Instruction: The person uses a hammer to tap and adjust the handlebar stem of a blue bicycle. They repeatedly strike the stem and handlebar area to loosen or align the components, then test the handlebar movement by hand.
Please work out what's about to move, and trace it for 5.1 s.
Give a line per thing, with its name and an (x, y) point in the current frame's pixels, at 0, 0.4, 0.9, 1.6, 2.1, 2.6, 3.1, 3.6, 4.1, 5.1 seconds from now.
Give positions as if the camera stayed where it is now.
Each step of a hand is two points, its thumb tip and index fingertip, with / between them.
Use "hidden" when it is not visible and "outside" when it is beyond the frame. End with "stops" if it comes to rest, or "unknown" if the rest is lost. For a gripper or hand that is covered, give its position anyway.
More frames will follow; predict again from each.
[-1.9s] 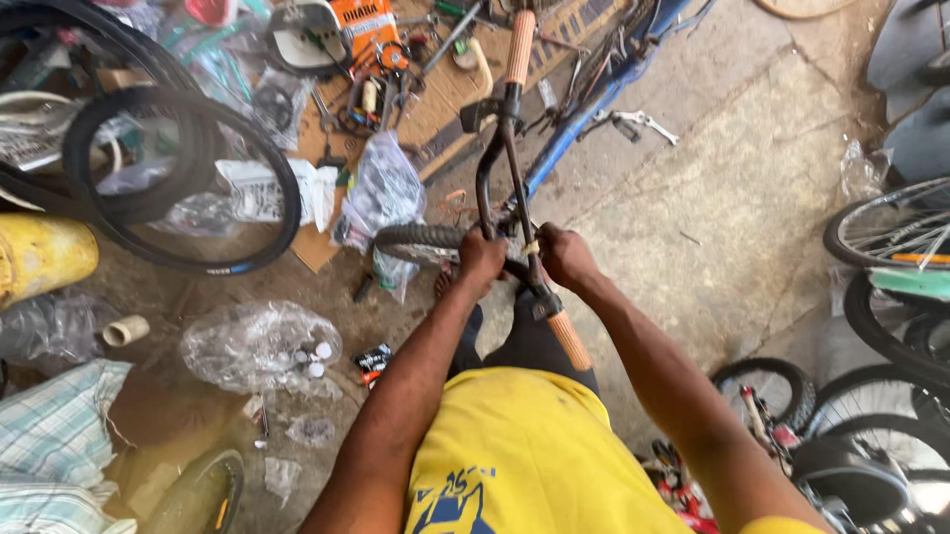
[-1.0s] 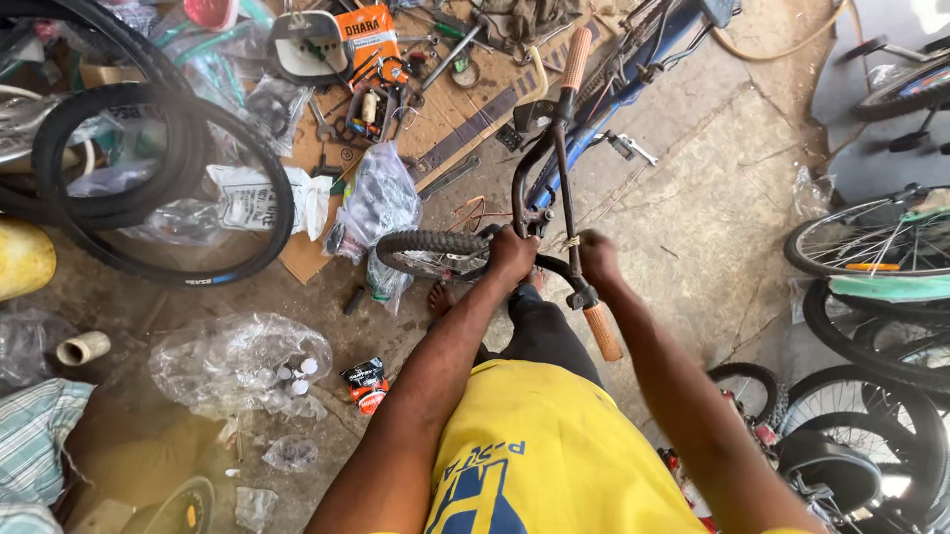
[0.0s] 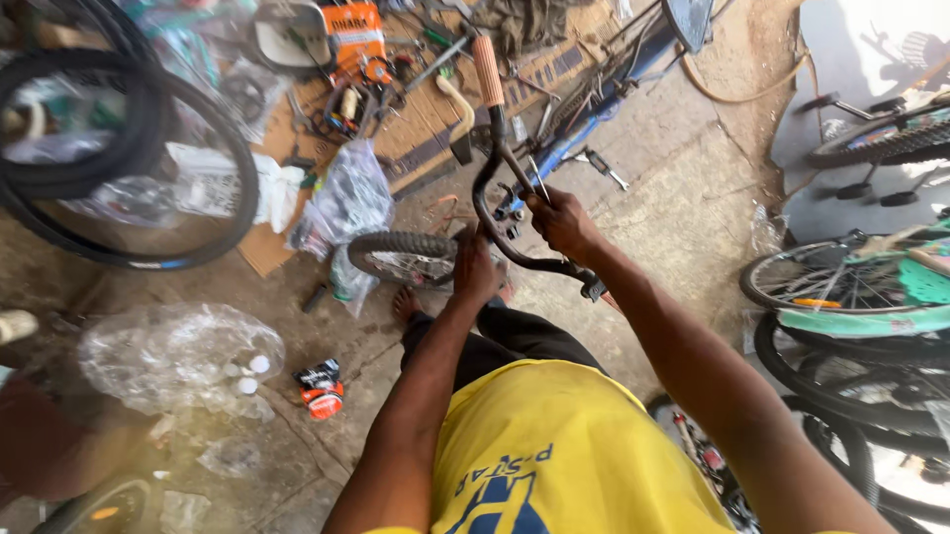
black handlebar with orange grips: (508, 208) (519, 207) (564, 149) (703, 162) (605, 197) (552, 251) (602, 264) (657, 241) (734, 105) (753, 52)
blue bicycle: (582, 133) (569, 124) (561, 126) (560, 119) (569, 124) (556, 120) (547, 135) (533, 86) (616, 43) (624, 62)
small silver wrench: (539, 182) (561, 173) (642, 120) (843, 142) (611, 251) (623, 261) (632, 269) (701, 240) (770, 99) (823, 28)
left hand: (504, 261)/(482, 221) (496, 235)/(490, 224) (504, 229)/(494, 209) (504, 233)/(502, 216) (508, 233)/(498, 216) (516, 237)/(498, 210) (499, 230)/(488, 213) (477, 174)/(468, 163) (531, 194)/(518, 182) (580, 158)/(557, 146)
right hand: (529, 192)/(521, 202) (534, 187)/(520, 199) (618, 154)/(591, 127) (837, 172)/(792, 143) (624, 238)/(600, 212) (557, 273)/(539, 250) (626, 275)/(632, 254) (683, 243)/(680, 228) (753, 112)/(745, 108) (801, 32)/(791, 13)

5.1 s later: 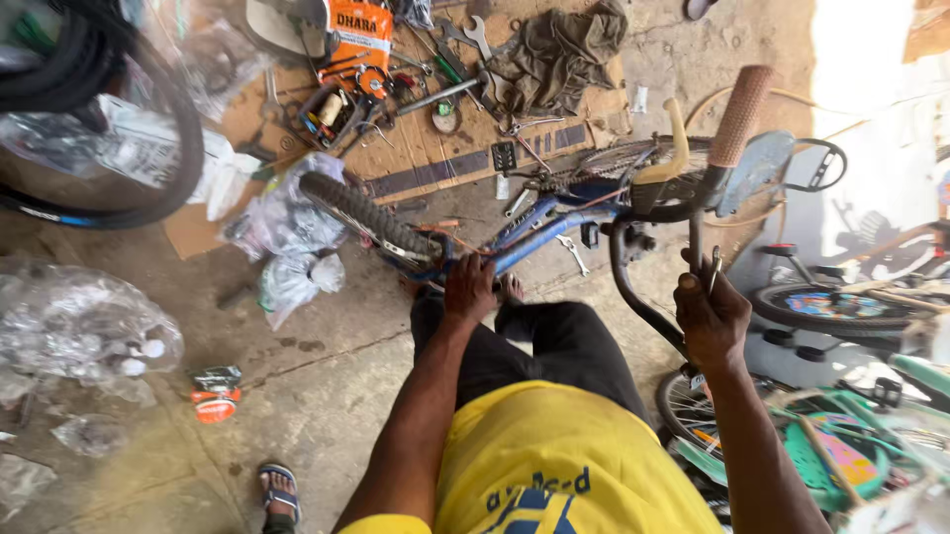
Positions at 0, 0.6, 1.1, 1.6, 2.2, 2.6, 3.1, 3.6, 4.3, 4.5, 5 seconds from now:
black handlebar with orange grips: (661, 267) (592, 186) (510, 218) (482, 312) (474, 322) (464, 319) (392, 337) (425, 350) (423, 340) stops
blue bicycle: (564, 223) (577, 265) (532, 308) outside stops
small silver wrench: (712, 271) (626, 233) (544, 198) (558, 344) (551, 333) (526, 287) (486, 213) (461, 284) (455, 300) (455, 297) (458, 290)
left hand: (509, 283)/(492, 266) (498, 294)/(492, 274) (481, 310)/(463, 292) (428, 264)/(421, 258) (423, 345)/(416, 280) (478, 307)/(455, 299) (443, 367)/(386, 381) (450, 378)/(368, 359) (436, 369)/(367, 331) (431, 367)/(363, 332) (428, 369)/(365, 331)
right hand: (697, 269)/(694, 248) (631, 188)/(627, 193) (537, 210)/(542, 214) (543, 326)/(506, 337) (535, 307)/(514, 340) (521, 312)/(499, 330) (483, 263)/(461, 267) (447, 309)/(447, 319) (441, 314)/(453, 328) (447, 318)/(458, 326) (449, 319)/(455, 323)

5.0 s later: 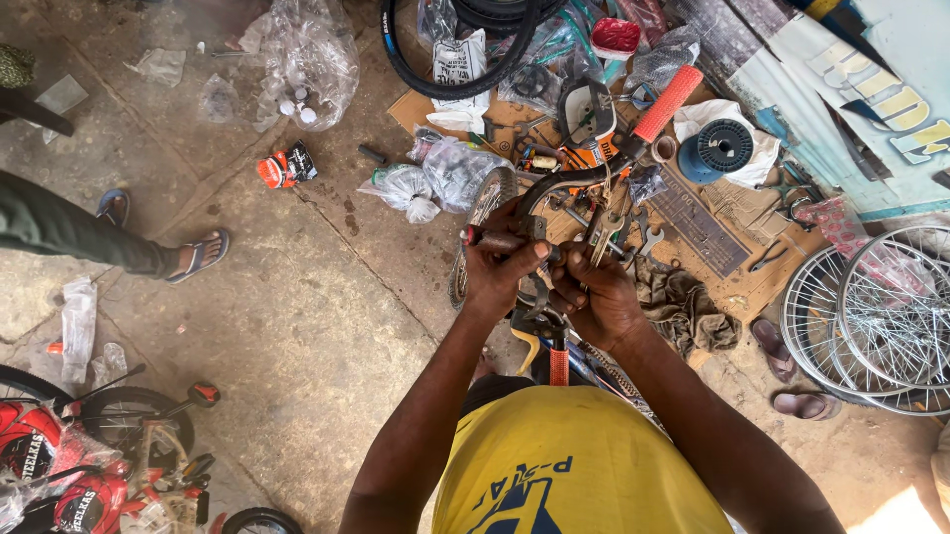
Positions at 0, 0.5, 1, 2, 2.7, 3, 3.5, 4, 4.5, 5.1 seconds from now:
black handlebar with orange grips: (549, 242) (548, 244) (532, 246) (497, 211) (499, 213) (513, 229) (530, 231) (513, 231) (493, 240) (536, 227)
left hand: (542, 247)/(530, 201) (547, 248)/(535, 204) (566, 239)/(548, 233) (559, 237)/(523, 201) (562, 244)/(524, 210) (569, 267)/(534, 222) (569, 259)/(533, 241) (569, 248)/(532, 238) (570, 256)/(524, 237) (497, 221)/(512, 188)
right hand: (574, 251)/(566, 260) (573, 245)/(558, 260) (598, 245)/(583, 239) (584, 261)/(595, 226) (608, 254)/(592, 232) (598, 257)/(598, 239) (581, 256)/(589, 247) (579, 257)/(588, 237) (583, 254)/(595, 239) (605, 224)/(585, 228)

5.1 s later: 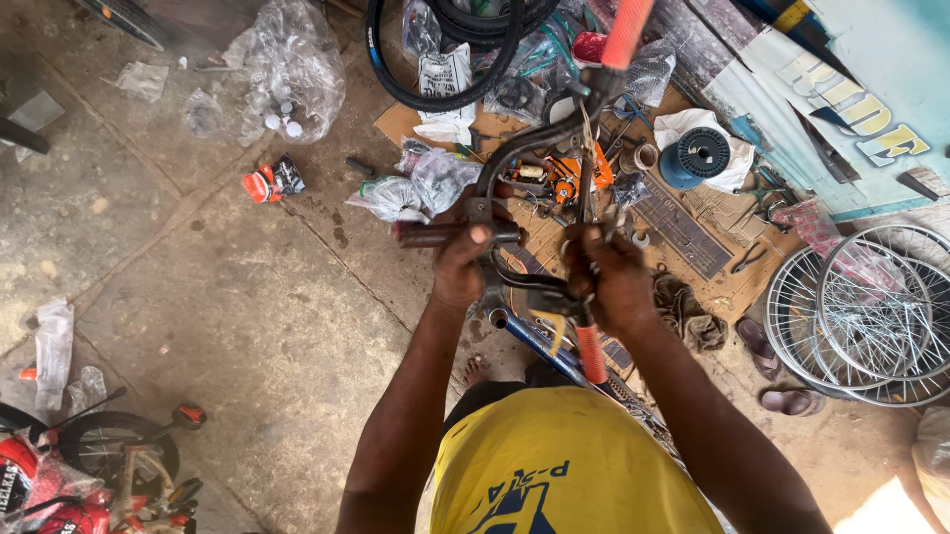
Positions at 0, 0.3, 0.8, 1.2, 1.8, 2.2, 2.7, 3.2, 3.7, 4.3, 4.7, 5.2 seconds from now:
small silver wrench: (572, 252) (568, 254) (563, 257) (563, 269) (552, 298) (551, 307) (547, 309) (552, 303) (557, 297) (599, 286) (629, 279) (596, 284)
left hand: (484, 229)/(498, 196) (490, 238)/(505, 198) (507, 239)/(503, 205) (520, 242)/(511, 213) (523, 244)/(515, 223) (540, 243)/(528, 229) (549, 241)/(535, 232) (550, 243)/(532, 235) (543, 238)/(536, 229) (562, 247)/(519, 249) (563, 244)/(517, 233) (547, 241)/(518, 236)
right hand: (590, 230)/(570, 234) (545, 224)/(531, 239) (546, 230)/(532, 246) (543, 246)/(535, 239) (553, 233)/(535, 253) (549, 238)/(534, 256) (551, 246)/(536, 249) (550, 241)/(536, 257) (554, 254)/(545, 249) (579, 237)/(564, 241) (576, 272)/(593, 237) (551, 270)/(571, 240)

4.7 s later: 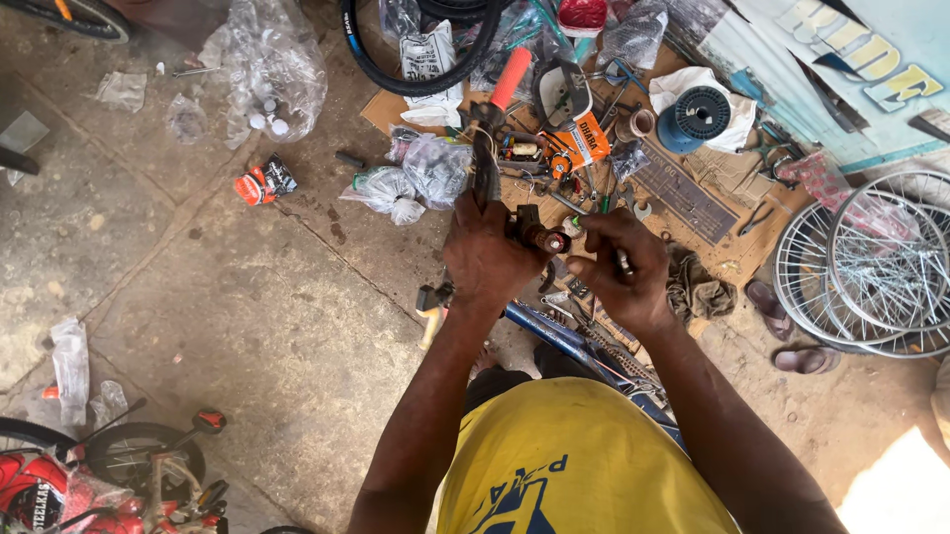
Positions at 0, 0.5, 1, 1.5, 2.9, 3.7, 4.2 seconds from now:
black handlebar with orange grips: (497, 227) (507, 226) (509, 221) (543, 214) (513, 253) (494, 265) (542, 226)
small silver wrench: (623, 263) (590, 270) (609, 255) hidden (610, 240) stops
metal-handled claw hammer: (570, 205) (570, 205) (570, 205) (570, 205) (570, 205) (596, 231) (632, 306)
left hand: (555, 231)/(507, 224) (539, 230)/(508, 227) (561, 231)/(518, 224) (583, 220)/(544, 218) (507, 252)/(500, 245) (488, 268)/(480, 258) (541, 224)/(538, 221)
right hand: (568, 260)/(583, 224) (543, 260)/(561, 228) (559, 261)/(587, 207) (722, 268)/(715, 265) (587, 261)/(587, 262) (601, 228)/(600, 227) (630, 296)/(650, 281)

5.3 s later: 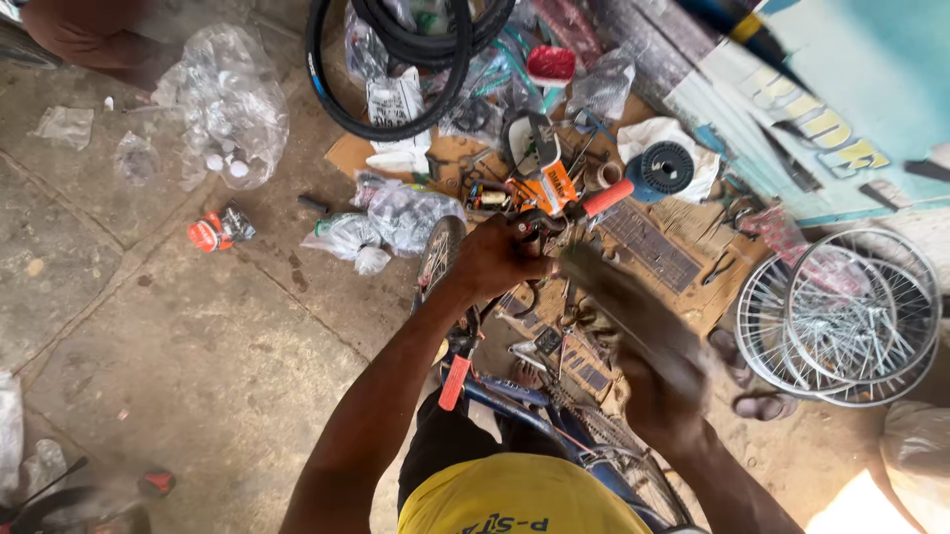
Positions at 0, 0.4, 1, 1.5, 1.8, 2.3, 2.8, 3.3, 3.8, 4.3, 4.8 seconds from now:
black handlebar with orange grips: (505, 260) (499, 256) (517, 244) (515, 278) (527, 229) (522, 235) (518, 231) (514, 266) (515, 232) (516, 241) (518, 253)
metal-handled claw hammer: (638, 334) (791, 471) (657, 306) (640, 318) (665, 313) (662, 306) (658, 300) (649, 303) (844, 504) (658, 296) (612, 305)
left hand: (550, 270)/(540, 238) (547, 264)/(532, 246) (561, 252)/(542, 231) (555, 258)/(534, 240) (555, 257)/(531, 232) (553, 256)/(530, 238) (554, 250)/(527, 229) (559, 261)/(524, 221) (552, 253)/(517, 222) (556, 252)/(537, 227) (546, 265)/(541, 234)
right hand: (625, 343)/(618, 325) (700, 394)/(670, 394) (656, 348)/(668, 326) (633, 350)/(641, 306) (647, 351)/(657, 316) (644, 370)/(659, 335) (660, 335)/(663, 319) (641, 324)/(646, 308) (673, 367)/(677, 345) (642, 336)/(661, 299) (638, 359)/(645, 325)

